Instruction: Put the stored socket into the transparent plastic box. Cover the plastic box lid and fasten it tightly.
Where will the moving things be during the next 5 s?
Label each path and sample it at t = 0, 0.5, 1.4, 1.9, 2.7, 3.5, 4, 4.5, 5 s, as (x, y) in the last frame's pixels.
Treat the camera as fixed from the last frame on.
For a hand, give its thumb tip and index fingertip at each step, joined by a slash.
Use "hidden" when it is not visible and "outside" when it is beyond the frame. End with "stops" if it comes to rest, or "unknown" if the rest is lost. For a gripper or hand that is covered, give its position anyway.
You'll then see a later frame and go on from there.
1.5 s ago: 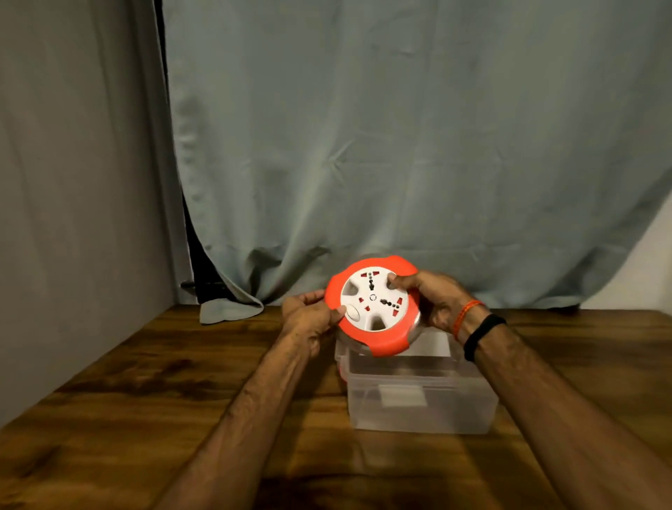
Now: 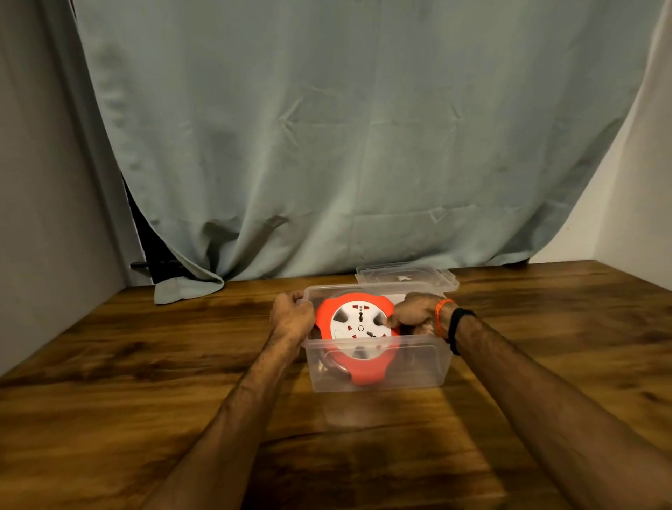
transparent plastic box lid: (406, 279) (406, 279) (408, 273) (411, 262) (371, 239) (374, 280) (376, 304) (376, 308) (376, 311)
left hand: (310, 301)/(310, 297) (330, 259)/(314, 255) (378, 268)/(368, 272) (377, 257)/(373, 259) (305, 249)/(297, 242) (301, 279)/(298, 275) (306, 308)/(300, 305) (305, 306)/(293, 298) (306, 291)/(307, 291)
right hand: (383, 324)/(386, 325) (415, 280)/(416, 283) (443, 262)/(447, 265) (449, 254)/(451, 252) (436, 237)/(434, 225) (434, 267)/(443, 273) (435, 291)/(444, 292) (434, 292)/(442, 294) (423, 286)/(417, 286)

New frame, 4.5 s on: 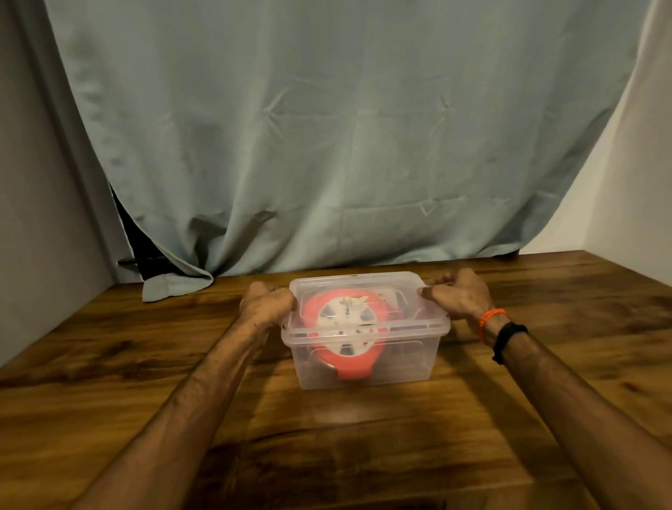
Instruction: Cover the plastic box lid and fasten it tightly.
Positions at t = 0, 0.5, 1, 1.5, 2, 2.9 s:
left hand: (291, 302)/(279, 295) (292, 287)/(294, 287) (305, 303)/(301, 311) (300, 299)/(285, 299) (300, 290)/(287, 290) (354, 305)/(347, 286)
right hand: (420, 287)/(427, 289) (409, 281)/(404, 280) (402, 297)/(407, 303) unknown

